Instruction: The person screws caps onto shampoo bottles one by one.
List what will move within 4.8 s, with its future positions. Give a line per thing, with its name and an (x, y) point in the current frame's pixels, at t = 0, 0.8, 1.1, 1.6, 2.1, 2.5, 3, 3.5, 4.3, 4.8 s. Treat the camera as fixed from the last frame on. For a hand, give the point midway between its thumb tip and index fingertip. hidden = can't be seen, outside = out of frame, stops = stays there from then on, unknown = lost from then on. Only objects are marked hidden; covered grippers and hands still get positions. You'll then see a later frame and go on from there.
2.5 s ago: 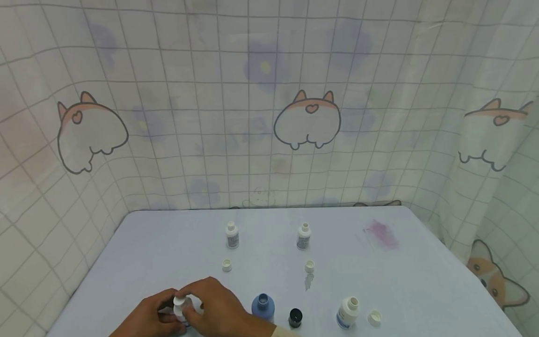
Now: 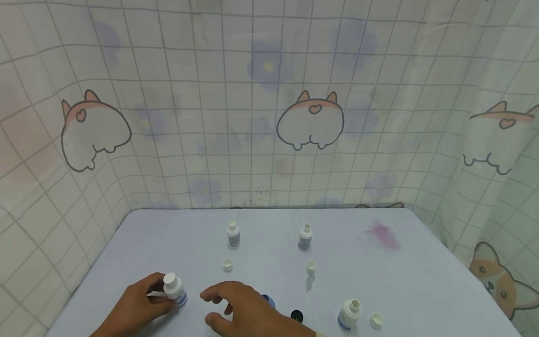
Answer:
white bottle with blue label: (175, 289) (172, 282) (171, 281) (170, 276) (169, 272) (168, 270) (167, 266) (168, 262) (167, 257) (167, 254)
left hand: (181, 288) (177, 282) (177, 280) (175, 276) (174, 272) (173, 270) (173, 266) (173, 263) (171, 257) (171, 255)
right hand: (206, 302) (217, 298) (222, 297) (231, 293) (241, 290) (246, 289) (253, 289) (259, 287) (271, 288) (277, 287)

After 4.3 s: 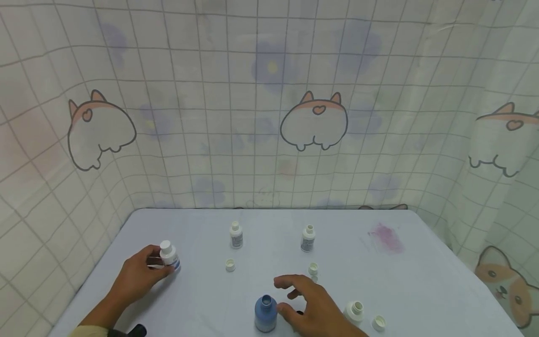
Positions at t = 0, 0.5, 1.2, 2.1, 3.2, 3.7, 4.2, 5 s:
white bottle with blue label: (170, 256) (171, 253) (168, 247) (167, 242) (165, 237) stops
left hand: (174, 256) (175, 254) (173, 248) (171, 243) (168, 239) (168, 240) (166, 239) (162, 239)
right hand: (273, 288) (279, 288) (283, 288) (283, 290) (287, 294) (289, 296) (291, 298) (294, 302)

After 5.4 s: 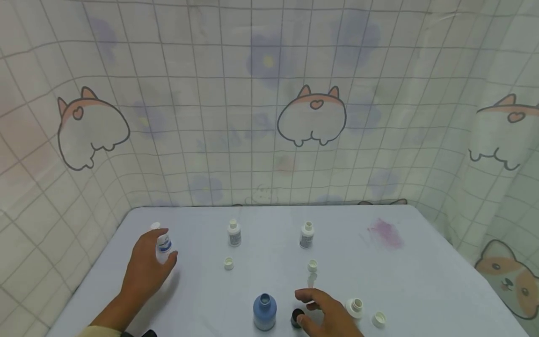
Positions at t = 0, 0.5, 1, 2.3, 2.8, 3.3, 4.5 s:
left hand: (174, 238) (207, 254) (224, 269) (241, 291) (248, 296) (254, 300) (265, 305)

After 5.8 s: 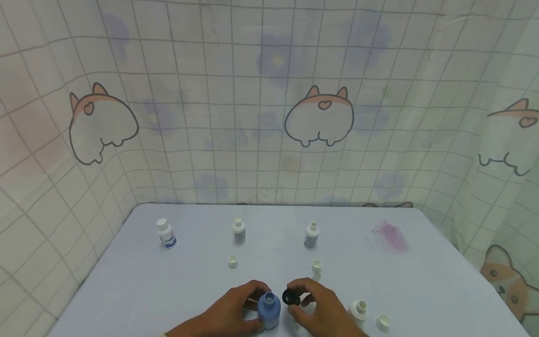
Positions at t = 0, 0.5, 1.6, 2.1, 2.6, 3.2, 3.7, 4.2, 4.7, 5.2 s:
black bottle cap: (291, 297) (285, 298) (279, 294) (275, 293) (271, 295) stops
right hand: (285, 291) (279, 293) (272, 288) (268, 288) stops

